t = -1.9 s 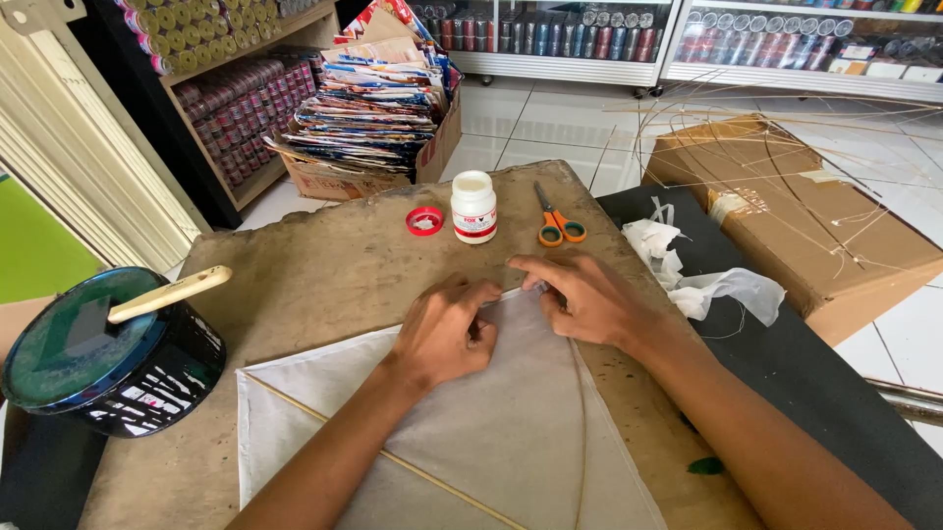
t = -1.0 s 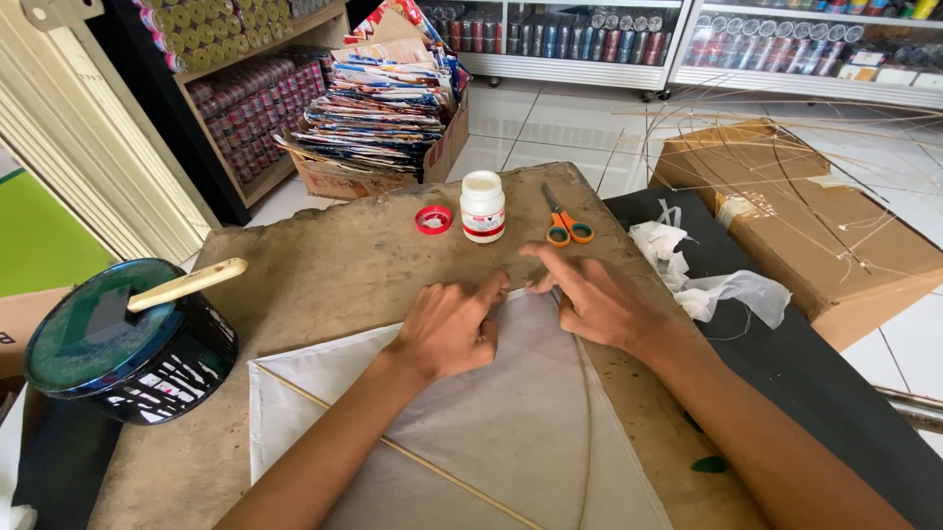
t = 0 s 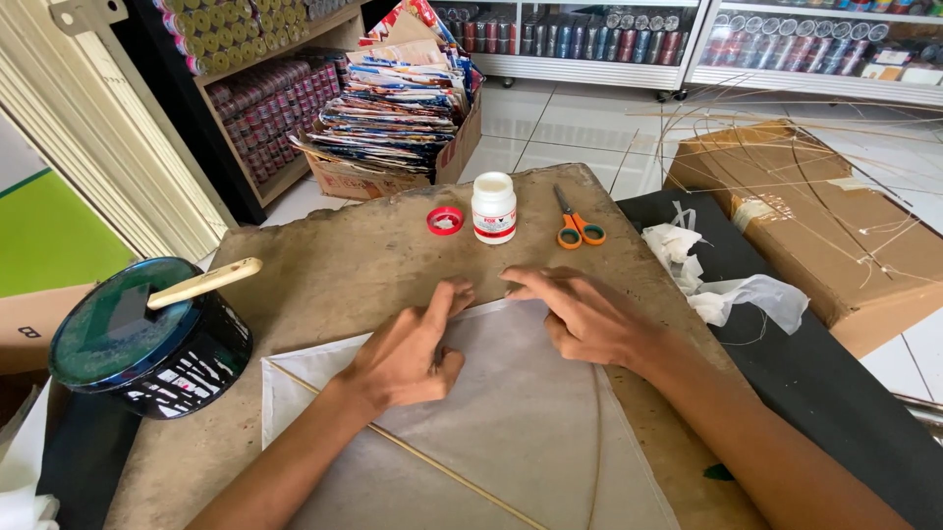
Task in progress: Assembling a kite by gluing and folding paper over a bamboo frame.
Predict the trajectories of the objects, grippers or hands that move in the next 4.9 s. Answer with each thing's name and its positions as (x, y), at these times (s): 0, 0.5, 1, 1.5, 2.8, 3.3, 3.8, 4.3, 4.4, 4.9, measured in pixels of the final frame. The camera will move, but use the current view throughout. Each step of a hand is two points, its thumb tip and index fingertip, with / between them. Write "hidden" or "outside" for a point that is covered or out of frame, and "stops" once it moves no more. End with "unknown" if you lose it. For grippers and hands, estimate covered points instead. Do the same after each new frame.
white paper kite with bamboo frame: (463, 436) (463, 436) (462, 437) (463, 432) (460, 434) (458, 434) (472, 440) (478, 429) stops
left hand: (446, 358)/(463, 307) (457, 357)/(470, 319) (501, 340)/(517, 299) (535, 300)/(539, 277) (556, 288)/(548, 286) (557, 287)/(555, 283) (557, 297)/(549, 292) (540, 277)/(542, 270) (552, 282)/(549, 273) (555, 291)/(563, 280)
right hand: (555, 310)/(499, 269) (565, 309)/(513, 260) (588, 289)/(544, 234) (598, 281)/(559, 231) (584, 243)/(577, 235) (595, 245)/(584, 234) (557, 283)/(543, 255) (567, 278)/(555, 258) (570, 271)/(558, 250) (584, 250)/(578, 224)

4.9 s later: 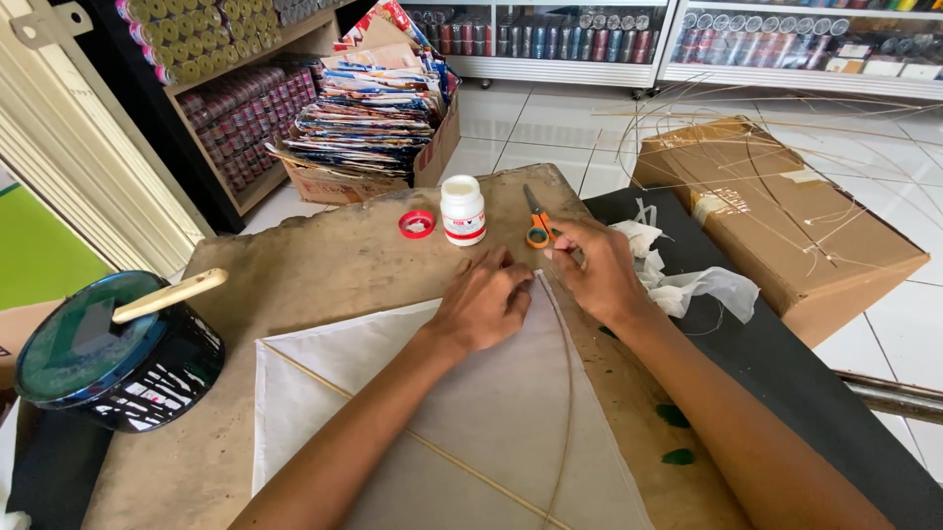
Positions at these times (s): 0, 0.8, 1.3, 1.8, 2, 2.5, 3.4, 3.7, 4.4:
white paper kite with bamboo frame: (446, 423) (432, 389) (432, 389) (432, 389) (432, 389) (432, 389) (432, 389) (432, 389) (440, 402)
left hand: (521, 291)/(530, 279) (480, 232)/(445, 183) (471, 226)/(453, 185) (470, 229)/(456, 193) (469, 231)/(452, 190) (474, 238)/(457, 189) (481, 239)/(457, 190) (483, 235)/(448, 182) (520, 293)/(533, 276)
right hand: (548, 250)/(542, 224) (464, 222)/(472, 181) (467, 227)/(465, 206) (467, 232)/(473, 220) (469, 229)/(472, 208) (481, 233)/(477, 223) (486, 239)/(480, 203) (511, 238)/(500, 193) (551, 302)/(549, 280)

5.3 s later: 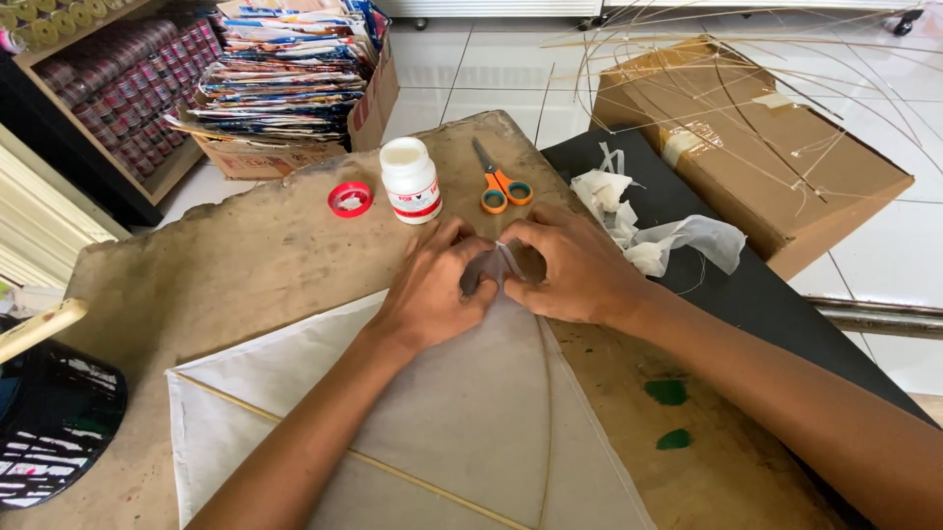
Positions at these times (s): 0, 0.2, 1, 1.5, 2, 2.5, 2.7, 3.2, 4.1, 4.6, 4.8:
right hand: (499, 282)/(505, 247) (500, 281)/(504, 246) (515, 301)/(518, 262) (517, 320)/(524, 285) (547, 360)/(542, 335) (591, 349)/(541, 323) (582, 325)/(534, 290) (533, 269)/(510, 242) (527, 259)/(503, 239) (547, 279)/(511, 263) (570, 311)/(525, 292)

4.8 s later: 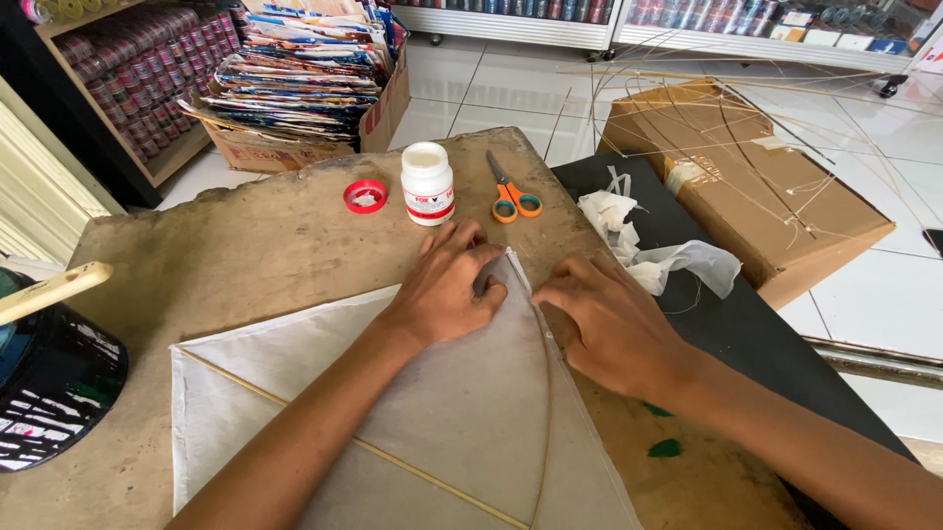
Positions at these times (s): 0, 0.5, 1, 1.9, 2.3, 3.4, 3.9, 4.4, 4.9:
white paper kite with bamboo frame: (408, 409) (407, 409) (401, 408) (402, 417) (404, 414) (394, 429) (402, 425) (393, 421) (403, 400)
left hand: (492, 284)/(503, 258) (491, 281)/(503, 252) (494, 283)/(505, 251) (494, 283)/(505, 258) (495, 284)/(502, 259) (516, 363)/(543, 356) (520, 373)/(537, 369) (517, 374)/(545, 361) (443, 226)/(421, 192)
right hand: (574, 320)/(531, 299) (608, 393)/(575, 382) (573, 307)/(540, 279) (544, 281)/(515, 260) (572, 318)/(533, 301) (619, 392)/(573, 376) (620, 409)/(572, 389) (660, 455)/(602, 443) (514, 231)/(499, 195)

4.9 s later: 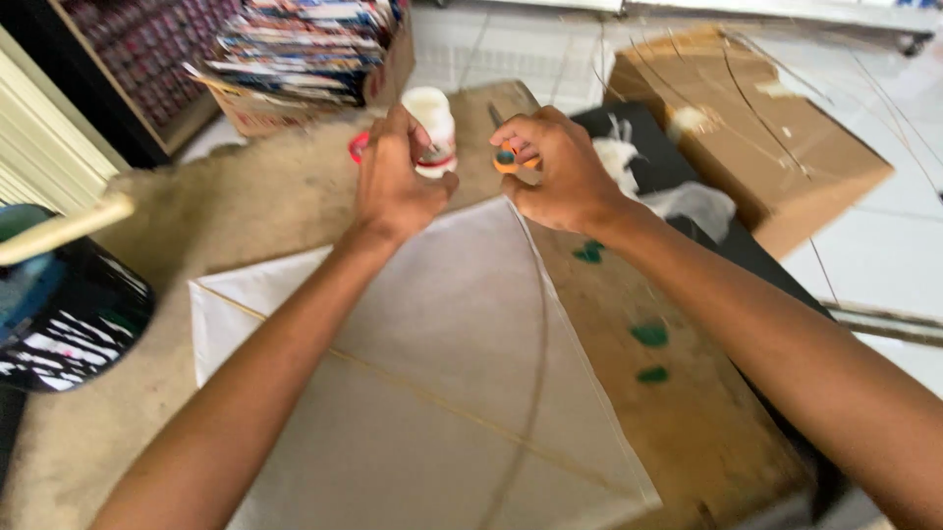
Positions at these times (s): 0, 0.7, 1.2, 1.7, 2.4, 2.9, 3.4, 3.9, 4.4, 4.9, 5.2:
white glue jar with red label: (430, 132) (426, 135) (437, 152) (438, 153) (430, 137) stops
left hand: (445, 178)/(423, 143) (438, 155)/(389, 110) (422, 170)/(404, 130) (422, 172)/(410, 135) (447, 165)/(406, 104) (483, 229)/(470, 222) (505, 198)/(496, 199) (513, 193)/(503, 198) (507, 226)/(503, 212) (510, 229)/(505, 212) (509, 224)/(508, 219)
right hand: (512, 179)/(497, 145) (415, 153)/(422, 126) (422, 173)/(439, 147) (426, 177)/(437, 151) (526, 217)/(509, 173) (569, 244)/(539, 221) (578, 248)/(543, 209) (573, 246)/(544, 211) (578, 248)/(547, 212) (574, 248)/(548, 208) (556, 251)/(542, 205)

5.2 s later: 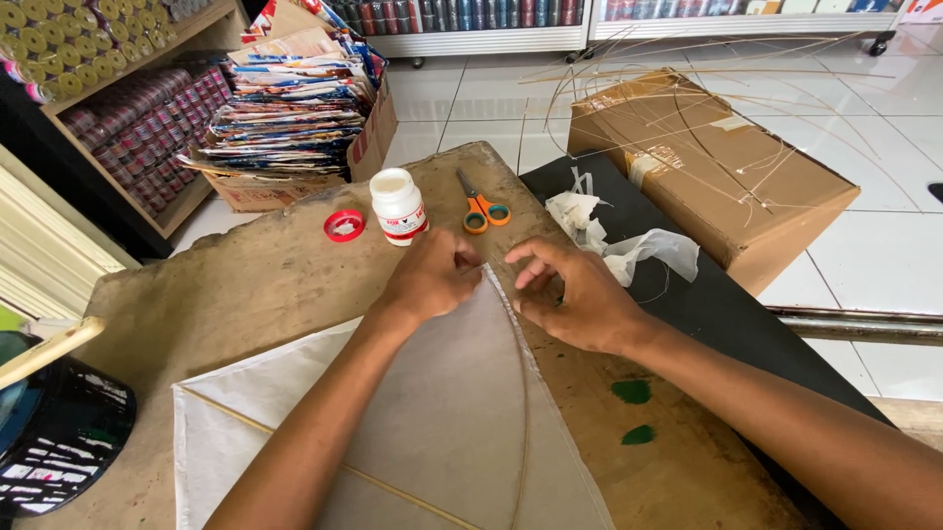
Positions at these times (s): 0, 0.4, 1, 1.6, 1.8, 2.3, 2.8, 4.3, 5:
white paper kite with bamboo frame: (393, 433) (395, 431) (396, 432) (391, 431) (390, 430) (389, 427) (400, 407) (391, 414) (388, 414)
left hand: (480, 282)/(480, 275) (483, 280)/(484, 273) (479, 270)/(470, 280) (477, 267)/(467, 270) (469, 267)/(459, 267) (458, 262)/(461, 245) (452, 239)/(460, 221) (491, 335)/(495, 318) (487, 347)/(497, 333)
right hand: (525, 309)/(507, 264) (516, 319)/(497, 268) (523, 300)/(518, 250) (523, 300)/(519, 247) (516, 299)/(518, 247) (522, 297)/(516, 244) (529, 301)/(511, 254) (542, 350)/(518, 320) (542, 336)/(514, 319)

